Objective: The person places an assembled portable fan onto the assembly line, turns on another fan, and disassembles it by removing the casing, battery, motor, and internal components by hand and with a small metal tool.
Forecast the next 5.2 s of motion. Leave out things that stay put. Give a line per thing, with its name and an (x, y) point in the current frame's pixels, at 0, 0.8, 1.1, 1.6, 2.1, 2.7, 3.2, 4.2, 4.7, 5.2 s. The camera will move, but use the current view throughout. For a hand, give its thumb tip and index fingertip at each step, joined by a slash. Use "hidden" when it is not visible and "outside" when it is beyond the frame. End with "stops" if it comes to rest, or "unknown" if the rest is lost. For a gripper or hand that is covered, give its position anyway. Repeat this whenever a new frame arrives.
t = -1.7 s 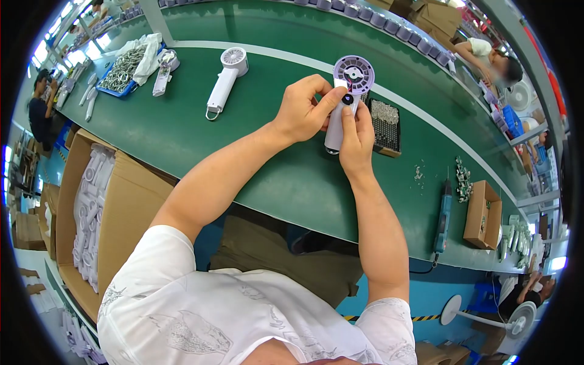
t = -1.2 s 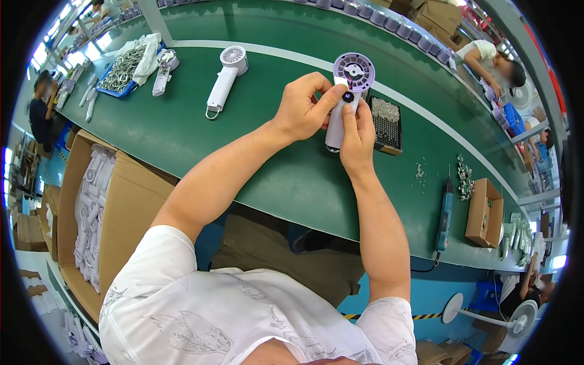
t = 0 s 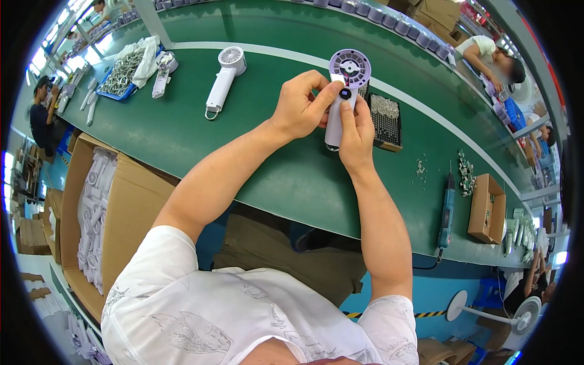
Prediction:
white and purple handheld fan: (345, 95) (344, 96) (344, 95) (353, 89) (336, 83) (333, 123) (289, 154) (275, 147) (298, 154) (294, 153)
metal D-ring: (332, 148) (333, 148) (333, 148) (337, 143) (346, 150) (325, 219) (289, 219) (285, 206) (304, 215) (300, 213)
left hand: (339, 87)/(328, 95) (338, 86)/(328, 96) (338, 86)/(328, 95) (348, 102)/(338, 87) (339, 92)/(350, 89) (300, 142)/(364, 129) (273, 151)/(314, 149) (258, 143)/(294, 146) (280, 144)/(315, 162) (278, 143)/(309, 160)
right hand: (346, 101)/(341, 88) (346, 101)/(340, 90) (345, 102)/(339, 91) (341, 105)/(355, 83) (335, 127)/(357, 101) (318, 217)/(342, 211) (324, 225)/(332, 216) (336, 176)/(338, 189) (297, 212)/(296, 217) (291, 213)/(291, 215)

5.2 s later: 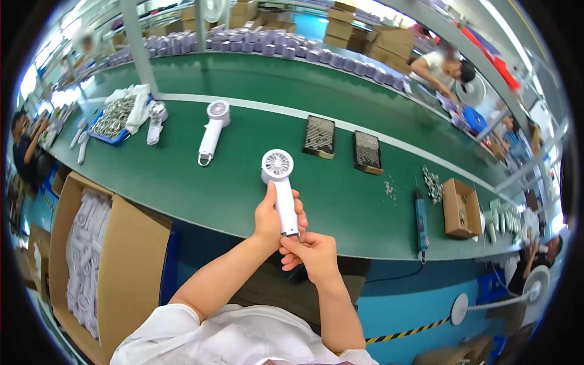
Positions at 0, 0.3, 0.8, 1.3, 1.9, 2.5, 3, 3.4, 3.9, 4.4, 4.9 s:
metal D-ring: (292, 238) (296, 238) (297, 238) (296, 239) (299, 237) (299, 235) (300, 233) (303, 229) (299, 227) stops
left hand: (267, 182)/(294, 194) (269, 182)/(296, 194) (268, 182)/(296, 196) (266, 182)/(295, 193) (266, 181)/(293, 191) (296, 186)/(294, 203) (300, 185)/(299, 203) (283, 185)/(295, 185) (283, 183)/(296, 188) (282, 183)/(294, 187) (276, 184)/(290, 184)
right hand: (285, 238)/(285, 242) (286, 237)/(286, 242) (287, 238)/(288, 244) (283, 239)/(283, 246) (287, 238)/(287, 242) (287, 236)/(288, 241) (290, 235)/(290, 239) (299, 233)/(310, 223) (299, 227)/(306, 230) stops

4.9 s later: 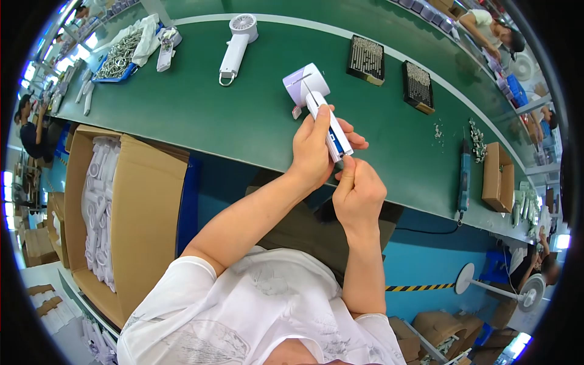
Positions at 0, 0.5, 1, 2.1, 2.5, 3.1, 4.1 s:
white and purple handheld fan: (318, 106) (307, 111) (307, 109) (329, 110) (347, 122) (356, 113) (337, 114)
metal D-ring: (343, 162) (336, 162) (334, 165) hidden hidden (378, 151) hidden
left hand: (319, 106)/(334, 108) (295, 108)/(325, 104) (292, 107)/(322, 104) (325, 109)/(348, 110) (341, 116)/(366, 124) (342, 109)/(362, 121) (339, 60)/(338, 92)
right hand: (346, 158)/(346, 165) (334, 160)/(333, 153) (332, 164)/(335, 155) (340, 141)/(347, 122) (359, 100)/(381, 86) (354, 79)/(367, 70) (348, 92)/(354, 82)

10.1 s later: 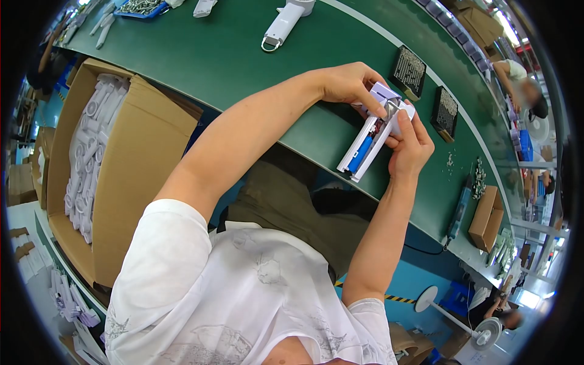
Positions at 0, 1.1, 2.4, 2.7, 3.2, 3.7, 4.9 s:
white and purple handheld fan: (376, 128) (377, 119) (381, 109) (387, 103) (389, 95) (387, 98) (402, 131)
left hand: (381, 115)/(390, 100) (367, 106)/(390, 85) (373, 88)/(383, 80) (377, 76)/(384, 71) (377, 72)/(386, 64) (375, 79)/(386, 67) (385, 130)/(414, 109)
right hand: (401, 112)/(404, 101) (375, 123)/(407, 108) (369, 119)/(414, 119) (390, 135)/(399, 129) (390, 123)/(400, 118) (385, 125)/(402, 123) (398, 148)/(426, 117)

